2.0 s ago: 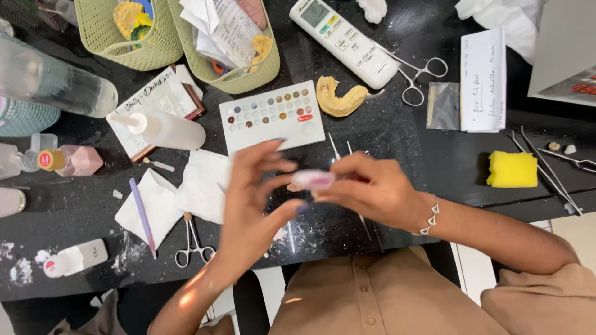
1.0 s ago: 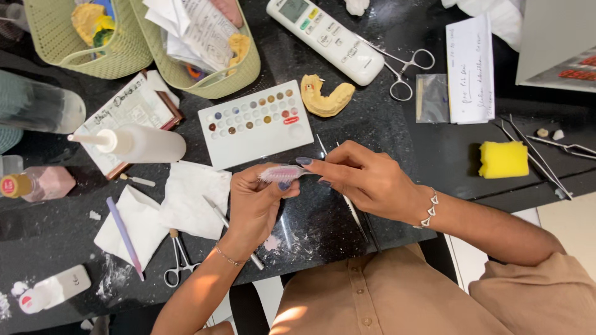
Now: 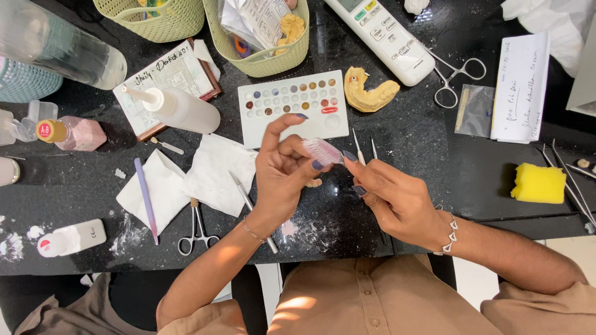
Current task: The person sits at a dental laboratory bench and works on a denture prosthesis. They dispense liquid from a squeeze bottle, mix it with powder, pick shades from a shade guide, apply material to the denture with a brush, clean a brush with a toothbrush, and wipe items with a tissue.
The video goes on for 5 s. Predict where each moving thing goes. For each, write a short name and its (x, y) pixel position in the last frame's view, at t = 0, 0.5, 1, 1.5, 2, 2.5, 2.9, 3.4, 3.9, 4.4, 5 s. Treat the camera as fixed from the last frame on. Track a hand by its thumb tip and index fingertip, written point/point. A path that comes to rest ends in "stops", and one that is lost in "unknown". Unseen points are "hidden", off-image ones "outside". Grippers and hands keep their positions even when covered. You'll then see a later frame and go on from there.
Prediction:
toothbrush with pink bristles and red handle: (343, 160) (340, 164) (344, 159) (344, 157) (355, 167) (359, 164) (395, 168) (388, 185) (358, 174) (356, 173) (351, 164)
small tooth-coloured dental crown: hidden hidden hidden hidden hidden hidden (292, 156) (320, 183) hidden hidden hidden
left hand: (316, 161)/(295, 117) (318, 162)/(296, 118) (320, 159)/(302, 118) (313, 150)/(290, 113) (324, 156)/(302, 122) (325, 151)/(303, 123) (285, 159)/(280, 130) (316, 186)/(316, 175) (320, 162)/(304, 126) (324, 157)/(309, 128) (326, 168)/(308, 133)
right hand: (368, 192)/(345, 161) (369, 193)/(347, 163) (370, 189)/(350, 157) (363, 193)/(343, 159) (366, 190)/(359, 158) (367, 189)/(360, 160) (390, 190)/(394, 158) (393, 202)/(391, 178) (380, 197)/(367, 174) (372, 193)/(360, 168) (374, 192)/(358, 164)

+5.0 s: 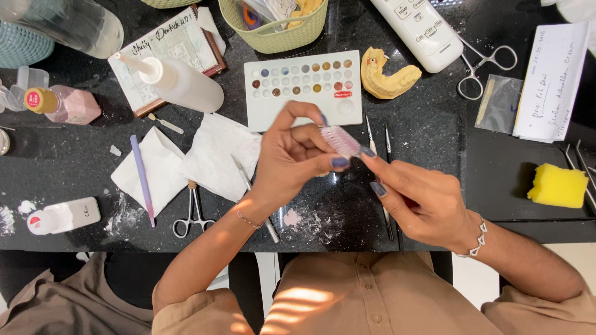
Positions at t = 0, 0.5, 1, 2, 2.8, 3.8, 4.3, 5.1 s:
left hand: (334, 157)/(317, 119) (327, 143)/(304, 116) (308, 120)/(285, 101) (335, 150)/(336, 130) (324, 146)/(326, 114) (345, 166)/(347, 137) (315, 135)/(323, 121) (313, 131)/(308, 106)

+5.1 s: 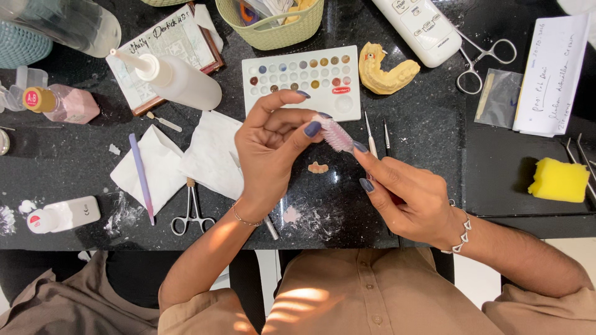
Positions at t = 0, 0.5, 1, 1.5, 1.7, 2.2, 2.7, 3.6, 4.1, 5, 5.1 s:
toothbrush with pink bristles and red handle: (356, 153) (361, 152) (356, 152) (376, 148) (358, 151) (356, 146) (387, 159) (374, 144) (402, 158) (375, 167) (372, 166)
small tooth-coloured dental crown: hidden hidden hidden (320, 129) (328, 140) (325, 130) (323, 122) (314, 134) (324, 155) hidden hidden
left hand: (311, 127)/(306, 102) (327, 143)/(321, 94) (320, 140)/(308, 84) (316, 136)/(298, 76) (323, 144)/(311, 87) (324, 145)/(312, 89) (318, 131)/(307, 88) (311, 138)/(287, 99) (321, 162)/(310, 132) (330, 151)/(334, 137) (336, 157)/(338, 141)
right hand: (372, 178)/(362, 148) (376, 174)/(366, 144) (376, 179)/(363, 149) (387, 174)/(383, 145) (387, 179)/(377, 149) (392, 176)/(382, 145) (380, 194)/(372, 167) (393, 171)/(380, 143) (401, 168)/(407, 136) (392, 174)/(383, 158) (390, 173)/(381, 155)

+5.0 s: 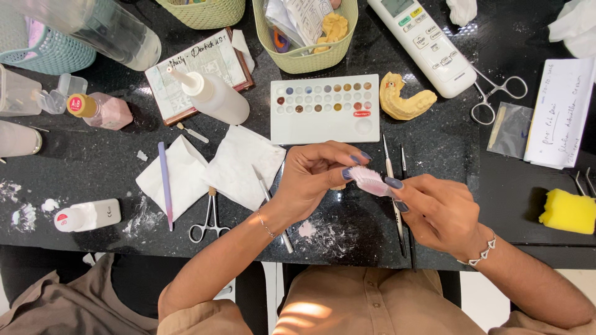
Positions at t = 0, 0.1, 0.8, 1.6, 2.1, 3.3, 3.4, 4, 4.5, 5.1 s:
toothbrush with pink bristles and red handle: (389, 192) (386, 191) (388, 183) (380, 181) (381, 180) (387, 194) (383, 193) (375, 184) (424, 148) (411, 173)
small tooth-coloured dental crown: hidden hidden hidden hidden hidden hidden hidden hidden (329, 151) (345, 160)
left hand: (347, 174)/(351, 161) (352, 180)/(355, 164) (345, 172)/(347, 157) (357, 181)/(350, 125) (351, 172)/(344, 130) (342, 180)/(337, 155) (342, 177)/(338, 154) (342, 176)/(345, 134) (323, 154)/(318, 126) (335, 161)/(340, 153)
right hand: (405, 199)/(398, 183) (403, 198)/(396, 181) (399, 191)/(394, 170) (392, 200)/(385, 172) (392, 203)/(385, 172) (397, 214)/(394, 191) (394, 212)/(390, 189) (392, 211)/(382, 182) (423, 165)/(423, 141) (422, 181)/(406, 164)

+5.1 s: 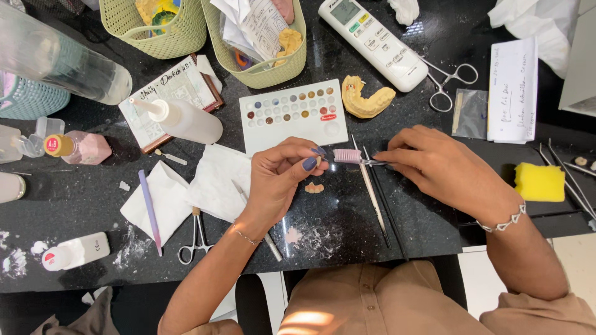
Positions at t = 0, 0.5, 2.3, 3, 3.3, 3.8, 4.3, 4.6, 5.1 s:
toothbrush with pink bristles and red handle: (382, 163) (381, 148) (358, 124) stops
small tooth-coloured dental crown: (319, 160) (323, 159) (340, 162) (339, 173) (334, 176) (331, 171) (329, 165) stops
white tissue: (542, 23) (542, 23) (466, 2) (428, 87) (365, 188) (346, 163) (352, 160) (350, 160) (343, 161)
left hand: (309, 162)/(313, 153) (315, 163)/(319, 153) (335, 170)/(338, 158) (334, 180)/(336, 169) (331, 184)/(329, 171) (324, 179)/(321, 167) (322, 172)/(321, 160) (321, 169)/(320, 156) (324, 166)/(311, 155)
right hand: (396, 170)/(378, 156) (407, 160)/(384, 144) outside (435, 75)/(443, 51) (367, 186)/(356, 169) (351, 189)/(339, 166) (359, 189)/(339, 164) (358, 188)/(340, 163) (354, 185)/(338, 162)

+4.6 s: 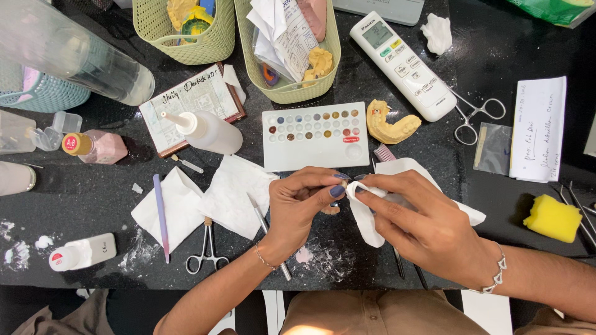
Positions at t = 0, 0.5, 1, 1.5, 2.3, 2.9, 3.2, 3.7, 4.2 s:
small tooth-coloured dental crown: (344, 184) (345, 183) (342, 175) (344, 173) (339, 175) (335, 177) (343, 197) (352, 212) (354, 224)
white tissue: (382, 200) (375, 198) (360, 193) (357, 198) (356, 200) (364, 205) (378, 223) (380, 243) (377, 250)
left hand: (337, 191)/(337, 178) (340, 188)/(328, 175) (338, 181)/(325, 169) (338, 180)/(337, 161) (338, 182)/(324, 141) (332, 184)/(312, 136) (339, 204)/(319, 142) (343, 216)/(326, 172) (346, 226)/(327, 195)
right hand: (376, 217)/(362, 192) (372, 213)/(360, 190) (367, 204)/(353, 183) (369, 206)/(357, 184) (367, 205)/(353, 182) (371, 208)/(356, 189) (378, 206)/(373, 195) (373, 219)/(362, 207) (372, 225)/(371, 215)

